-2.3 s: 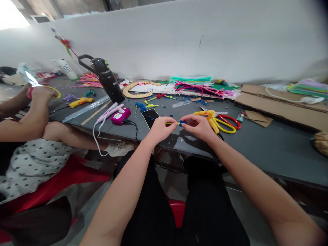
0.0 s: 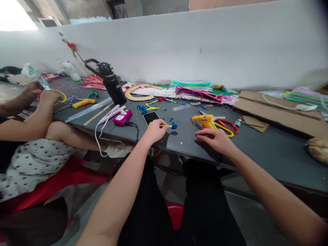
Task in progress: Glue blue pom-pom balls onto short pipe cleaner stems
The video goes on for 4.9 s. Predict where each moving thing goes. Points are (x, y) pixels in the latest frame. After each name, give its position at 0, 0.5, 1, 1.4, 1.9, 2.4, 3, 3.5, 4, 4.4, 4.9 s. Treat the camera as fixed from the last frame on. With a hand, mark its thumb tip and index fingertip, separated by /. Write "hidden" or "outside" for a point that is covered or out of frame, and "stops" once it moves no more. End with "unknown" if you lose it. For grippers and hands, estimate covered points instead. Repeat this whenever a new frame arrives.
yellow pipe cleaner stem with blue pom-pom: (172, 126) (179, 124) (182, 123) stops
left hand: (169, 126)/(168, 129) (176, 124)/(174, 128) (178, 123)/(177, 126) (177, 121)/(176, 123) (179, 121)/(178, 124) stops
right hand: (198, 138)/(196, 136) (223, 130)/(223, 133) (210, 133)/(212, 136) (207, 131)/(208, 133) (209, 134)/(210, 137) (207, 135)/(209, 138) stops

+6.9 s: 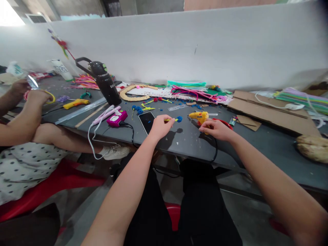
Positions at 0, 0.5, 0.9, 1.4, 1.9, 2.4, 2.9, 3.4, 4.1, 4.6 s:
yellow pipe cleaner stem with blue pom-pom: (177, 120) (178, 121) (179, 114) (186, 118) (183, 117) (178, 119) (180, 120) stops
left hand: (176, 120)/(174, 124) (178, 121)/(175, 126) (178, 116)/(177, 121) (185, 119)/(184, 122) (182, 118)/(181, 121) (178, 119)/(177, 122) (178, 120)/(178, 124) stops
right hand: (200, 131)/(202, 133) (209, 127)/(210, 130) (185, 123)/(188, 127) (184, 122)/(186, 125) (183, 123)/(184, 127) (188, 120)/(188, 121) (188, 119)/(188, 121) (187, 119)/(187, 121) stops

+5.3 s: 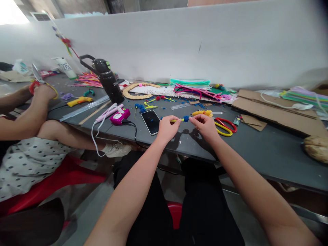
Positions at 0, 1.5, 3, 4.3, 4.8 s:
yellow pipe cleaner stem with blue pom-pom: (183, 120) (182, 124) (151, 116) (165, 118) (177, 120)
left hand: (181, 120)/(181, 123) (182, 125)/(181, 128) (150, 117)/(149, 119) (165, 118)/(163, 122) (175, 120)/(173, 123)
right hand: (190, 118)/(192, 120) (185, 124)/(185, 123) (185, 122)/(191, 131) (193, 132)/(190, 132) (200, 124)/(208, 124)

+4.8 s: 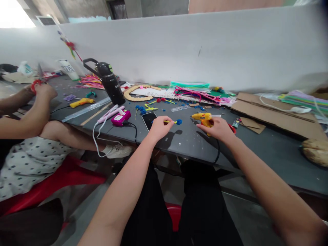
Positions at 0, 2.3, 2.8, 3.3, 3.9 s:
yellow hot glue gun: (205, 119) hidden (198, 124) (201, 120) (203, 121)

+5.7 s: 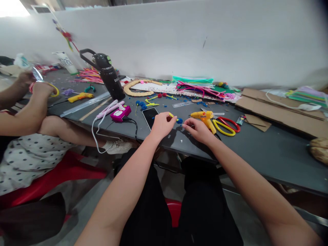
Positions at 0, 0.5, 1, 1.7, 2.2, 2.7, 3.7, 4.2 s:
left hand: (177, 117)/(175, 122) (176, 118)/(174, 123) (180, 118)/(177, 123) (181, 118)/(177, 123) (181, 117)/(178, 122) (180, 117)/(177, 122) (182, 120)/(180, 124) (183, 120)/(180, 124)

